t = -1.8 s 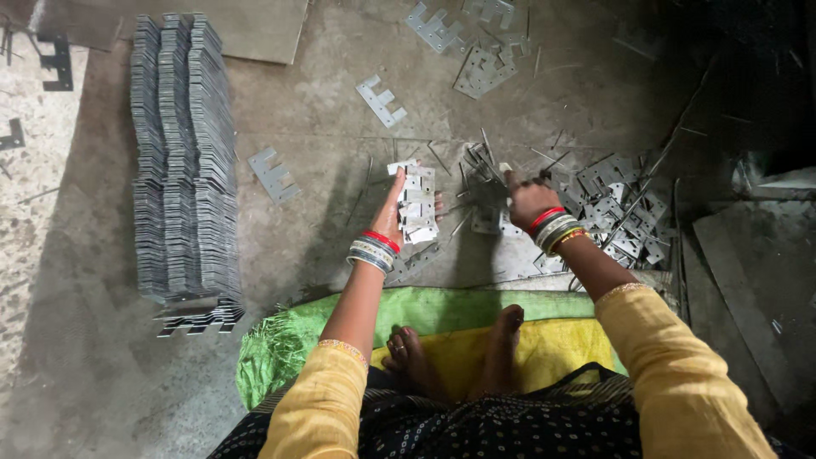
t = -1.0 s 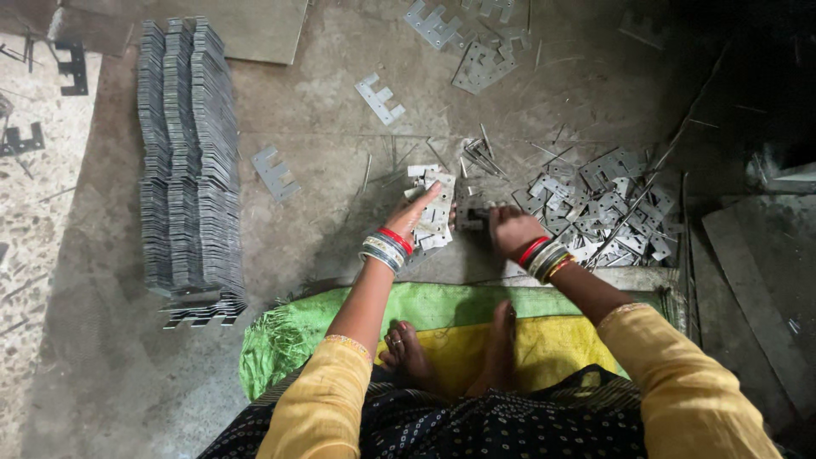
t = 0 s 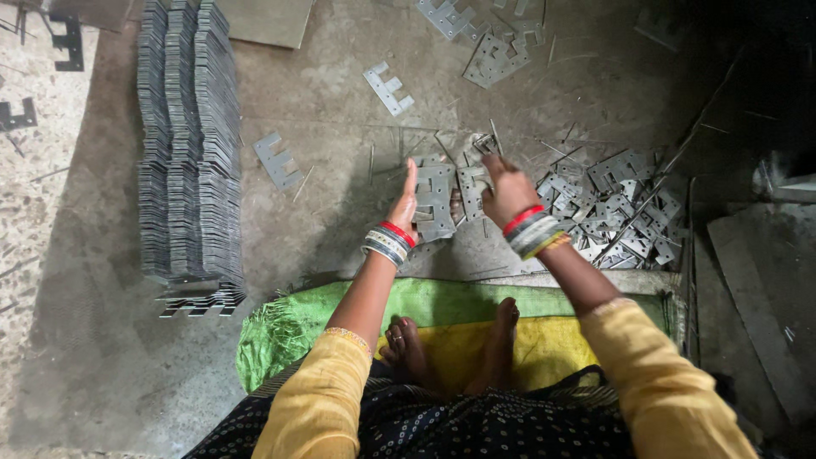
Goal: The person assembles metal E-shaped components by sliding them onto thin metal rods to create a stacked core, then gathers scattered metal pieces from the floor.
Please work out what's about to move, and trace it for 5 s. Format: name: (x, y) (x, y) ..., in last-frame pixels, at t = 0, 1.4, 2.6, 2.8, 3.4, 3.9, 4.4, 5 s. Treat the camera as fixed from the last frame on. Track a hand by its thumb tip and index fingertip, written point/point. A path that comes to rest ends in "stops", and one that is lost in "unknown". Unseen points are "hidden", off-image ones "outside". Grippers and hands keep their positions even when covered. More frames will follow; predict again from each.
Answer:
bunch of E-shaped metal plates: (433, 200) (447, 211) (451, 212) (456, 211) (448, 207) (443, 206) stops
left hand: (406, 163)/(431, 171) (414, 168)/(457, 186) (424, 171)/(468, 189) (430, 171)/(472, 193) (422, 169)/(461, 187) (430, 177)/(456, 193) (426, 176)/(453, 185) (432, 183)/(451, 188)
right hand: (484, 190)/(483, 164) (519, 204)/(522, 185) (557, 188)/(554, 175) (531, 198)/(564, 179) (578, 184)/(581, 171) (613, 178)/(617, 175) (492, 198)/(482, 181) (521, 192)/(510, 168)

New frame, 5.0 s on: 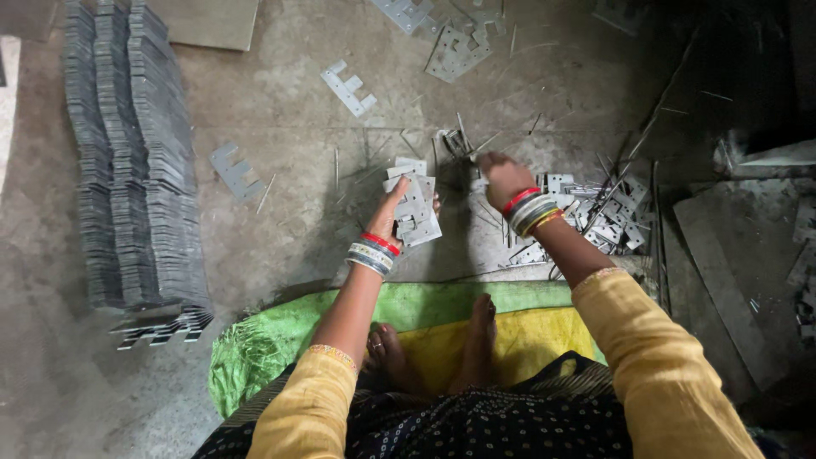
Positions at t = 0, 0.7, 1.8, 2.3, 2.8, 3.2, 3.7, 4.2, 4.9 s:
bunch of E-shaped metal plates: (414, 205) (426, 214) (418, 206) (410, 204) (412, 202) (375, 225) (316, 213) (269, 205) (266, 199)
shiny E-shaped metal plate: (347, 89) (347, 89) (347, 89) (347, 89) (347, 89) (347, 89) (347, 89) (347, 89) (333, 59)
left hand: (403, 180)/(423, 183) (408, 178)/(436, 189) (420, 183)/(425, 182) (410, 174)/(418, 182) (404, 173)/(414, 177) (366, 202)/(374, 192) (301, 191)/(314, 179) (256, 182)/(268, 175) (266, 188)/(275, 181)
right hand: (494, 184)/(481, 160) (532, 171)/(525, 157) (573, 197)/(575, 185) (559, 218)/(549, 213) (509, 211)/(514, 209) (554, 217)/(558, 208) (436, 240)/(420, 225) (447, 230)/(457, 227) (344, 83)/(341, 51)

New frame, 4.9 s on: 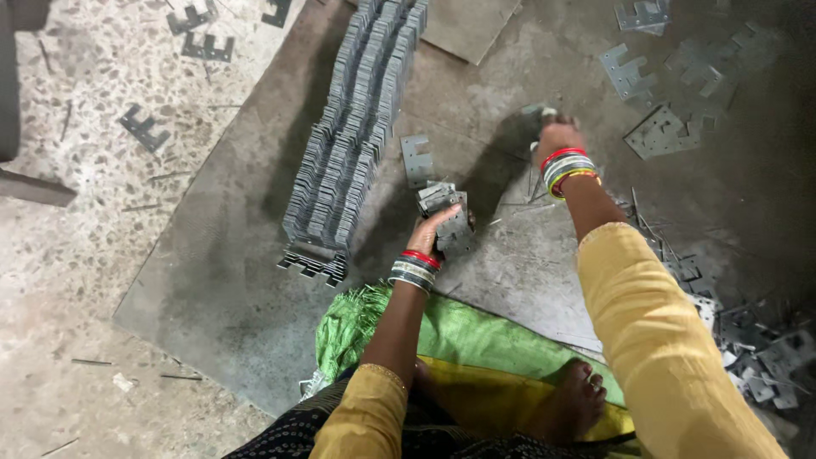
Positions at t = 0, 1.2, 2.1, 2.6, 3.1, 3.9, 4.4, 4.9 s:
bunch of E-shaped metal plates: (447, 217) (454, 241) (441, 232) (443, 227) (429, 219) (454, 222) (472, 253) (458, 241)
shiny E-shaped metal plate: (541, 121) (581, 107) stops
left hand: (454, 209)/(460, 204) (446, 203)/(466, 216) (417, 193)/(442, 203) (423, 193)/(441, 199) (411, 191)/(430, 194) (464, 245)/(452, 232) (472, 262)/(460, 228) (397, 202)/(436, 197)
right hand: (539, 143)/(549, 117) (585, 232)/(606, 206) (568, 251)/(570, 229) (525, 263)/(540, 234) (475, 288)/(464, 261) (564, 263)/(583, 237) (478, 264)/(486, 231) (457, 260)/(490, 215)

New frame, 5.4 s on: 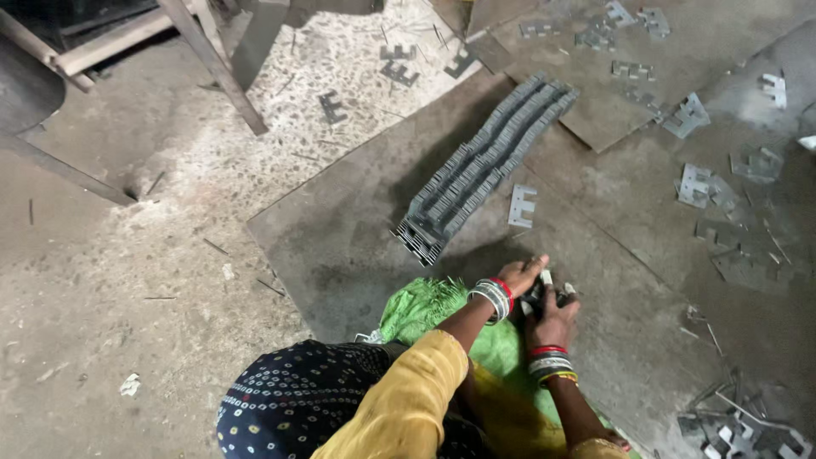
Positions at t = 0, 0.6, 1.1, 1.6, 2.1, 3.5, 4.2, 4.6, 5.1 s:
bunch of E-shaped metal plates: (541, 293) (522, 272) (441, 237) (489, 212) (459, 218) (475, 208) (455, 224) (517, 277) (491, 264)
left hand: (545, 257)/(535, 266) (408, 177)/(413, 187) (418, 204)/(428, 215) (428, 213)/(433, 216) (422, 213)/(427, 212) (427, 223)/(429, 215) (421, 220)/(423, 218) (427, 221)/(428, 212) (426, 218)/(428, 209)
right hand: (527, 308)/(552, 280) (522, 275)/(526, 271) (433, 249)/(456, 219) (501, 220)/(501, 214) (460, 225)/(467, 211) (456, 230)/(473, 217) (446, 243)/(465, 230) (511, 270)/(519, 266) (483, 275)/(495, 264)

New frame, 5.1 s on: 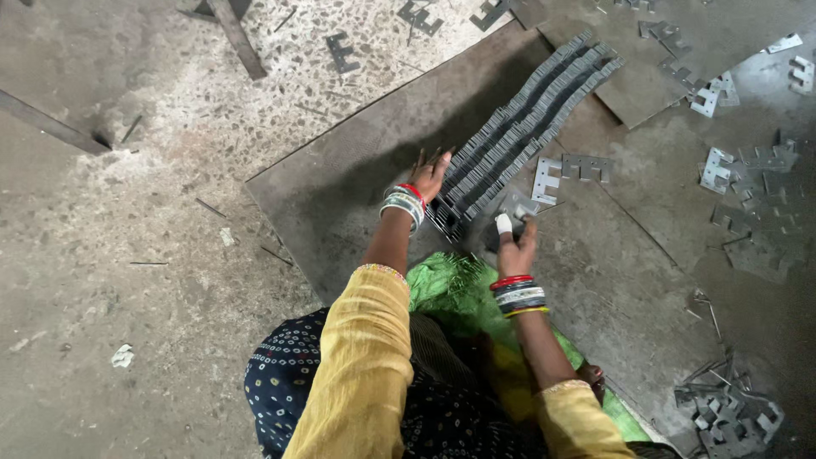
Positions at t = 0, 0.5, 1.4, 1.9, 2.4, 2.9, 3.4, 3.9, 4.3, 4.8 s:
bunch of E-shaped metal plates: (514, 214) (457, 202) (506, 154) (472, 178) (483, 159) (437, 198) (497, 167) (506, 180) (490, 151) (476, 161)
left hand: (448, 160)/(448, 150) (440, 151)/(444, 148) (436, 150)/(437, 172) (410, 161)/(435, 168) (384, 151)/(424, 148) (389, 148)/(426, 150) (416, 143)/(432, 152) (436, 152)/(430, 152) (432, 155)/(435, 153) (431, 154)/(432, 163)
right hand: (504, 225)/(517, 214) (457, 214)/(470, 199) (513, 165)/(510, 159) (492, 201)/(489, 176) (486, 194)/(479, 168) (468, 198)/(457, 180) (505, 188)/(511, 169) (495, 192)/(511, 183) (477, 171)/(494, 160) (469, 177)/(490, 161)

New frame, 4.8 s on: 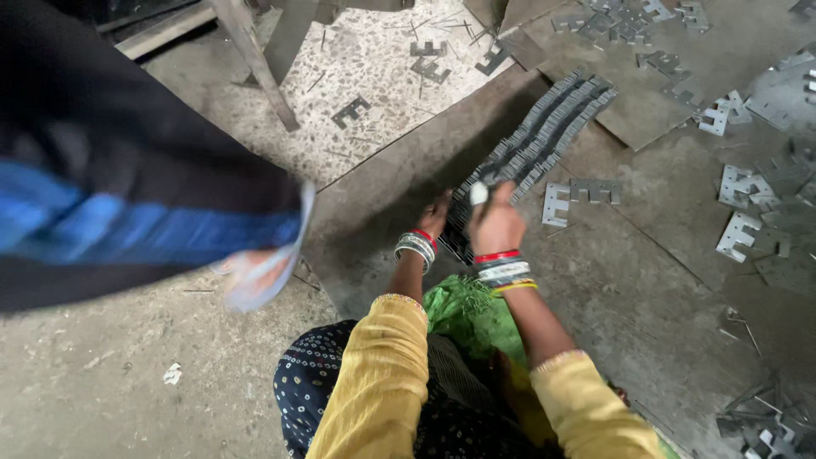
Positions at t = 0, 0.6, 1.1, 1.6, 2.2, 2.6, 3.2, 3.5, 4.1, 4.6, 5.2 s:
bunch of E-shaped metal plates: (485, 194) (481, 206) (500, 252) (517, 250) (465, 227) (615, 256) (607, 189) (578, 177) (590, 212) (645, 303) (634, 327)
left hand: (446, 192)/(450, 201) (447, 191)/(443, 200) (447, 192)/(446, 196) (447, 192)/(448, 194) (449, 196)/(451, 198) (451, 183)/(447, 185) (458, 183)/(459, 182) (459, 184)/(459, 184) (461, 189)/(455, 193) (467, 189)/(461, 189) (558, 190)/(557, 163)
right hand: (479, 209)/(497, 193) (494, 210)/(505, 199) (506, 246)/(508, 249) (512, 242)/(526, 237) (470, 231)/(478, 222) (617, 241)/(618, 241) (599, 187)/(636, 190) (568, 178)/(602, 174) (580, 222)/(597, 213) (652, 314)/(643, 283) (775, 305)/(770, 269)

